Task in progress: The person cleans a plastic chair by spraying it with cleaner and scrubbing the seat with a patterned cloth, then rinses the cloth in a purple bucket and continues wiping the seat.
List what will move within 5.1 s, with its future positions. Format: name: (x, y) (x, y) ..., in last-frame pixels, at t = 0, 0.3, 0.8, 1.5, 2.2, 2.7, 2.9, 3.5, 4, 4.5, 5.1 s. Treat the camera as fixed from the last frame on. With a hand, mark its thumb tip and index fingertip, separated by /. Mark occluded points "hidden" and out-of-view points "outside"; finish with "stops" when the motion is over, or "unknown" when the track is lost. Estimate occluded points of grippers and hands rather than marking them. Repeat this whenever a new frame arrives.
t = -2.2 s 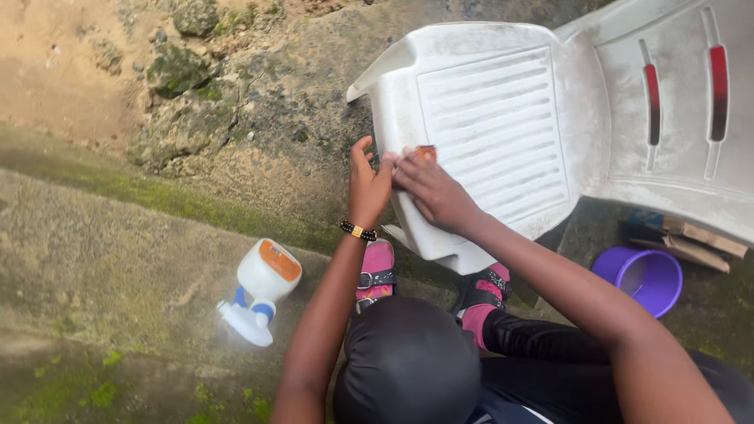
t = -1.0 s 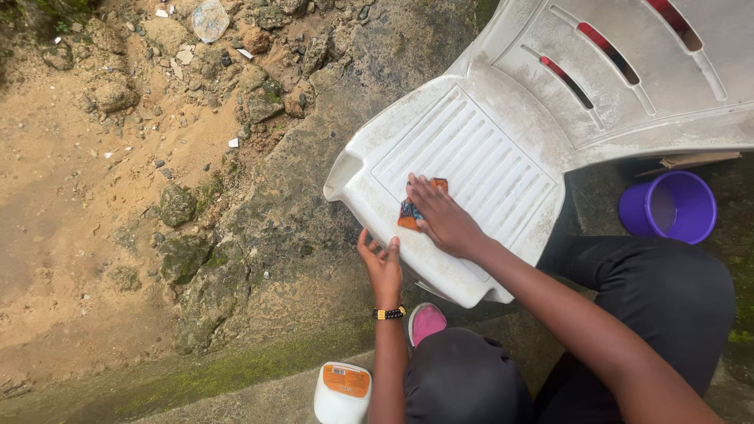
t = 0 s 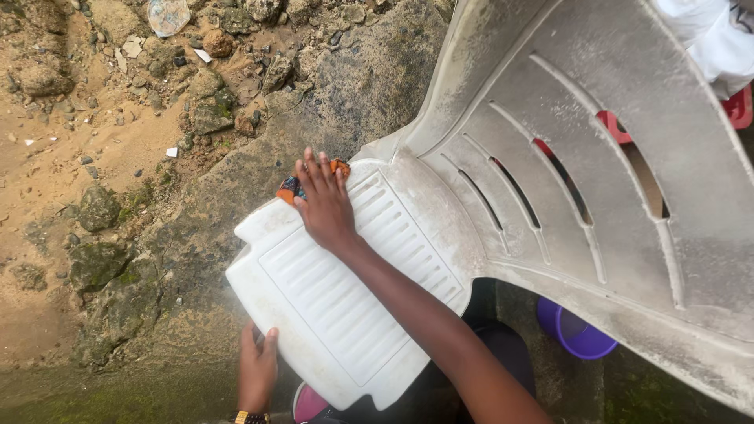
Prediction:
orange and blue patterned cloth: (309, 181) (320, 220) (331, 221) (268, 317) (331, 226) (352, 224) (394, 225) (366, 249) (342, 303) (334, 321) (377, 276)
left hand: (273, 332)/(262, 322) (281, 325)/(263, 317) (291, 331)/(271, 329) (280, 343)/(259, 342) (318, 353)/(298, 344) (370, 335)/(344, 324) (405, 312)/(377, 301) (427, 305)/(406, 308) (378, 349)/(361, 348) (389, 413)/(355, 412) (385, 407)/(363, 388)
right hand: (292, 201)/(291, 164) (319, 244)/(303, 209) (324, 233)/(320, 204) (276, 326)/(251, 314) (321, 247)/(326, 218) (345, 250)/(344, 218) (394, 244)/(386, 216) (379, 268)/(359, 246) (361, 319)/(331, 307) (356, 336)/(327, 339) (379, 297)/(366, 275)

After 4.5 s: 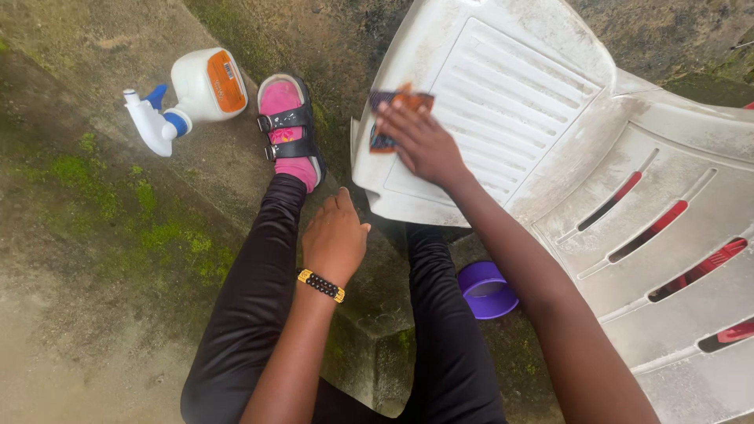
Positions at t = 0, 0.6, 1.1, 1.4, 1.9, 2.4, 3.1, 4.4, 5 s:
orange and blue patterned cloth: (398, 115) (461, 133) (402, 162) (493, 183) (499, 202) (491, 199) (566, 385) outside outside
left hand: (364, 227)/(340, 194) (362, 219)/(363, 188) (364, 221)/(367, 199) (369, 228)/(378, 202) (389, 232)/(405, 203) (412, 245)/(428, 207) (554, 376)/(551, 355) outside outside
right hand: (394, 148)/(378, 120) (435, 146)/(457, 121) (390, 189)/(392, 162) (463, 183)/(489, 167) (474, 200)/(502, 188) (473, 212)/(498, 189) (658, 398)/(612, 348) outside outside

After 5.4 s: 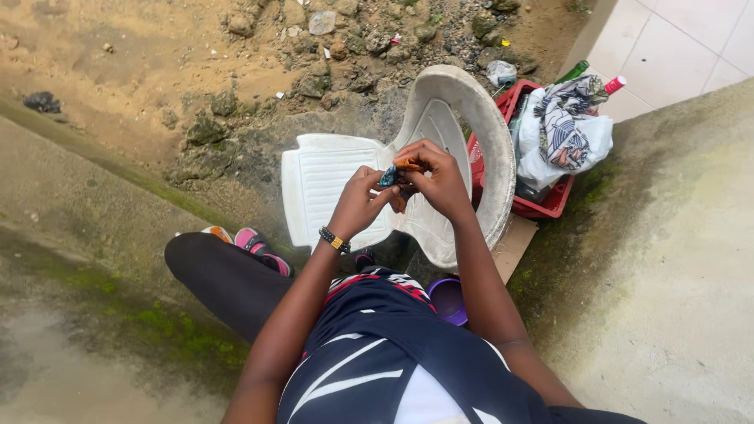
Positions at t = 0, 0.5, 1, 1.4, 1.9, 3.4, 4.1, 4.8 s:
orange and blue patterned cloth: (398, 179) (319, 199) (304, 206) (263, 212) hidden hidden hidden hidden
left hand: (394, 189)/(392, 178) (307, 190)/(304, 180) (308, 214)/(293, 198) (291, 212)/(276, 215) (211, 200)/(215, 203) (214, 213)/(216, 214) (196, 202)/(192, 202) (220, 214)/(223, 217)
right hand: (406, 174)/(399, 163) (347, 210)/(333, 211) (301, 215)/(300, 195) (285, 215)/(247, 202) (209, 192)/(187, 185) (219, 205)/(185, 184) (219, 216)/(201, 200) (203, 204)/(165, 193)

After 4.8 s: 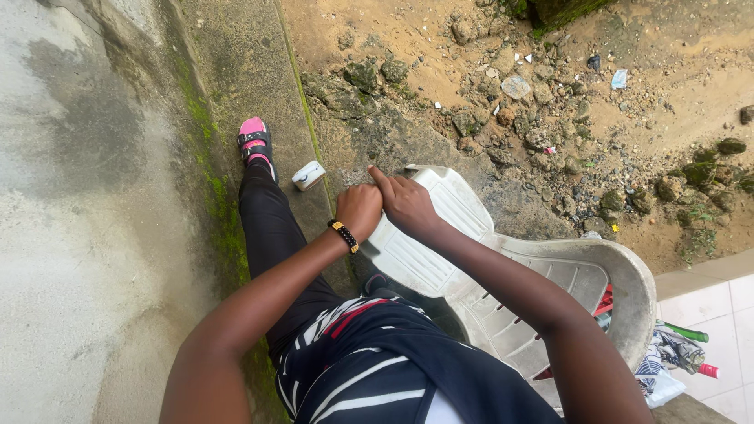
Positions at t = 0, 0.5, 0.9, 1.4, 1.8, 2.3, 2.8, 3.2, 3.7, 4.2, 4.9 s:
orange and blue patterned cloth: hidden hidden (355, 151) (374, 217) (379, 208) (385, 195) (391, 183) (407, 189) (513, 252) (545, 290) (562, 288)
left hand: (372, 201)/(371, 204) (367, 171)/(365, 173) (342, 158)/(341, 153) (377, 233)/(370, 228) (378, 190)/(378, 195) (376, 190)/(375, 195) (371, 178)/(374, 172) (399, 201)/(392, 185) (492, 250)/(496, 244) (531, 282)/(520, 278) (543, 287)/(546, 278)
right hand: (384, 196)/(373, 164) (369, 200)/(365, 181) (368, 162)/(363, 131) (376, 208)/(364, 192) (398, 187)/(400, 184) (392, 202)/(394, 197) (383, 206)/(384, 195) (400, 200)/(405, 172) (507, 257)/(524, 235) (557, 296)/(559, 277) (556, 310)/(590, 281)

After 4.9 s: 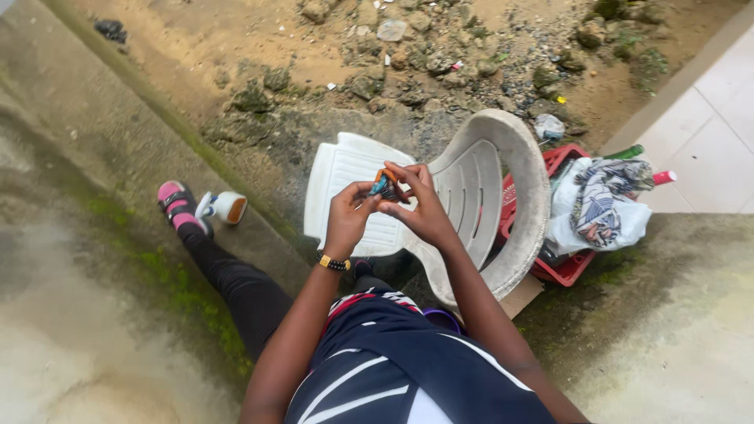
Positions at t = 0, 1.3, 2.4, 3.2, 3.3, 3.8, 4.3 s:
orange and blue patterned cloth: (385, 186) (365, 189) (404, 232) (435, 216) (434, 214) (397, 190) (310, 191)
left hand: (378, 195)/(380, 186) (376, 211)/(349, 178) (411, 209)/(400, 207) (439, 230)/(434, 218) (441, 236)/(436, 225) (389, 174)/(385, 165) (267, 162)/(264, 153)
right hand: (383, 208)/(388, 165) (378, 173)/(376, 172) (421, 206)/(431, 170) (411, 254)/(439, 213) (414, 237)/(428, 214) (416, 250)/(432, 219) (337, 202)/(341, 201)

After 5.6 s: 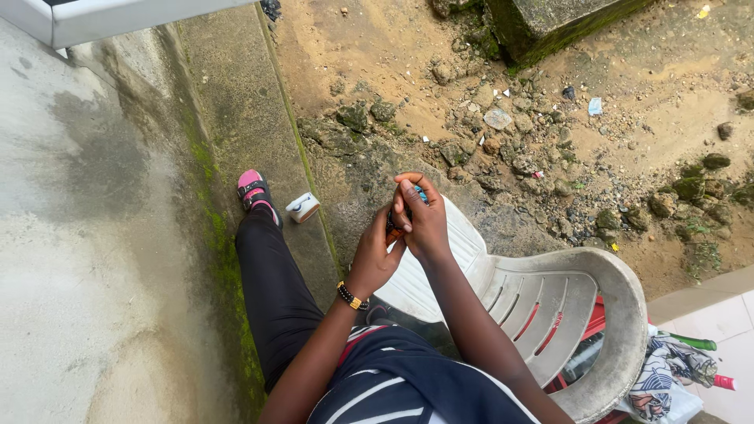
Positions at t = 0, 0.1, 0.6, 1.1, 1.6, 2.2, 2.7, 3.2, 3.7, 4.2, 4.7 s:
orange and blue patterned cloth: (403, 217) (407, 213) (422, 225) (406, 193) (386, 225) (370, 206) (379, 222) (364, 205) (369, 203) (374, 201) (344, 158)
left hand: (401, 234)/(393, 205) (398, 233)/(397, 213) (410, 230)/(411, 210) (400, 211)/(401, 214) (389, 235)/(373, 232) (369, 209)/(356, 214) (380, 227)/(368, 221) (370, 213)/(376, 229) (363, 202)/(358, 199) (367, 207)/(356, 196) (350, 175)/(339, 174)
right hand: (408, 182)/(398, 179) (417, 181)/(405, 179) (435, 202)/(425, 203) (420, 243)/(407, 208) (385, 223)/(377, 199) (372, 222)/(353, 168) (374, 231)/(360, 189) (371, 221)/(354, 195) (377, 196)/(380, 195) (370, 216)/(375, 212) (366, 181)/(369, 159)

